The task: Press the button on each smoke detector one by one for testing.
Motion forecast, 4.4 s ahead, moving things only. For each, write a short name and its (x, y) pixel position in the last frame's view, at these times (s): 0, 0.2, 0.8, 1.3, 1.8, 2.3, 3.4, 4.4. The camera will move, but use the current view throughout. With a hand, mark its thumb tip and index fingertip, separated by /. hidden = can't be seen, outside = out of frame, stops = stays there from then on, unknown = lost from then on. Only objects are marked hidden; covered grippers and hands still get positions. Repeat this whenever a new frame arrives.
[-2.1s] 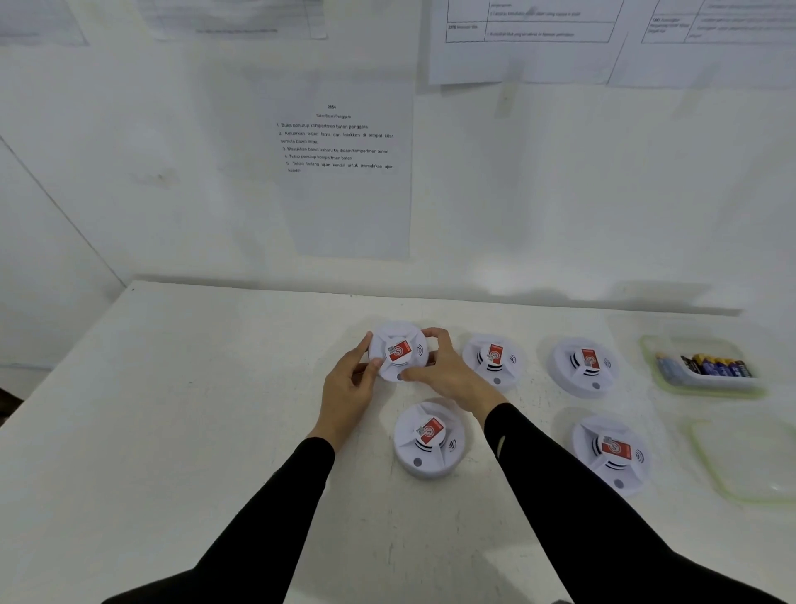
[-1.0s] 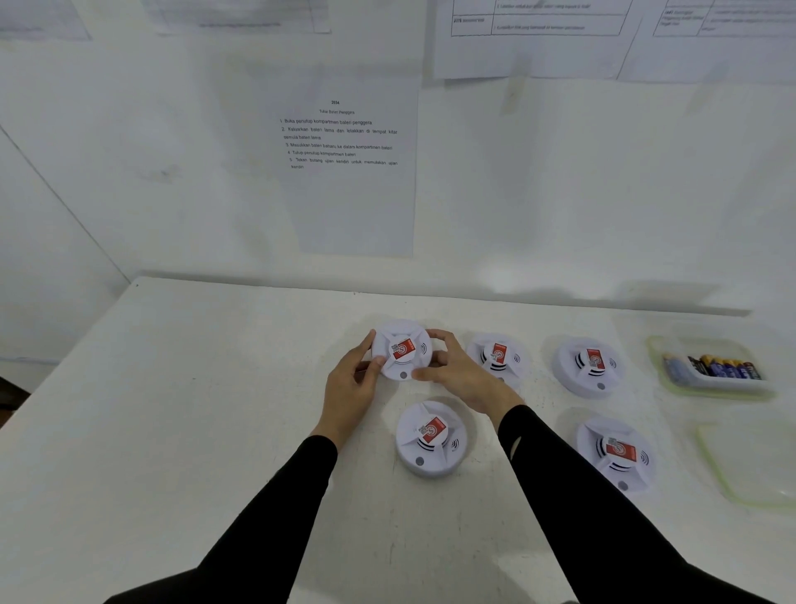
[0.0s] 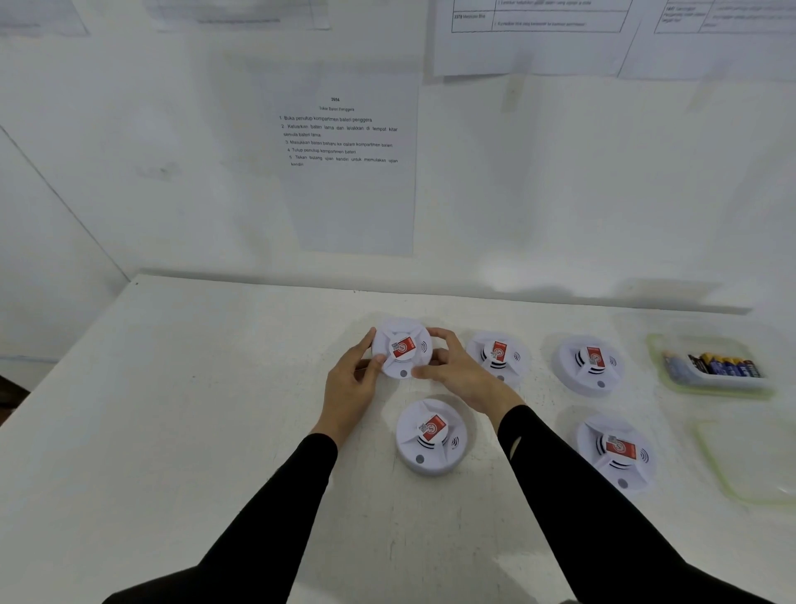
left hand: (379, 358)/(372, 332) (378, 358)/(372, 333) (377, 357)/(374, 340) (368, 356)/(364, 338) (410, 421)/(411, 409) (407, 434)/(406, 408) (409, 442)/(406, 414) (409, 443)/(408, 414)
right hand: (413, 374)/(423, 336) (411, 375)/(422, 337) (410, 370)/(422, 334) (408, 365)/(418, 349) (432, 465)/(457, 413) (440, 464)/(458, 410) (436, 471)/(455, 420) (436, 472)/(455, 420)

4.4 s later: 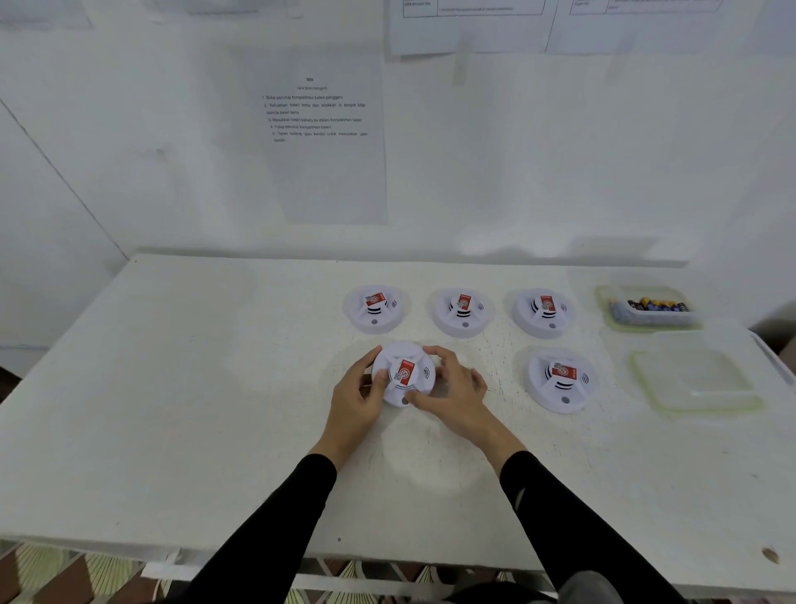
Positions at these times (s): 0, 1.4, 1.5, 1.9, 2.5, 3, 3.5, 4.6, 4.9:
white round smoke detector: (561, 379) (561, 379) (561, 379) (561, 379) (561, 379) (561, 379) (561, 379) (540, 368) (535, 369)
left hand: (384, 371)/(383, 350) (379, 367)/(386, 348) (379, 367)/(386, 347) (380, 367)/(387, 348) (379, 367)/(387, 348) (382, 367)/(380, 345) (382, 366)/(381, 350) (516, 363)/(513, 349) (515, 370)/(500, 342)
right hand: (406, 392)/(422, 350) (424, 379)/(421, 353) (424, 378)/(421, 353) (425, 379)/(422, 353) (425, 377)/(421, 353) (428, 374)/(429, 354) (432, 370)/(432, 357) (551, 396)/(562, 370) (544, 398)/(548, 354)

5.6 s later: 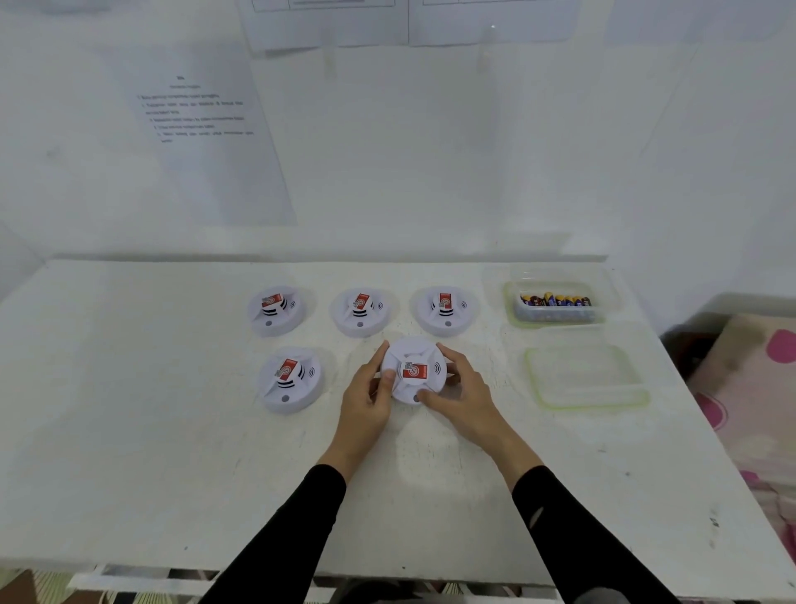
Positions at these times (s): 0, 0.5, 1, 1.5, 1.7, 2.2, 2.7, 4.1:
right hand: (415, 396)/(431, 350) (416, 396)/(433, 351) (415, 396)/(432, 350) (425, 383)/(431, 347) stops

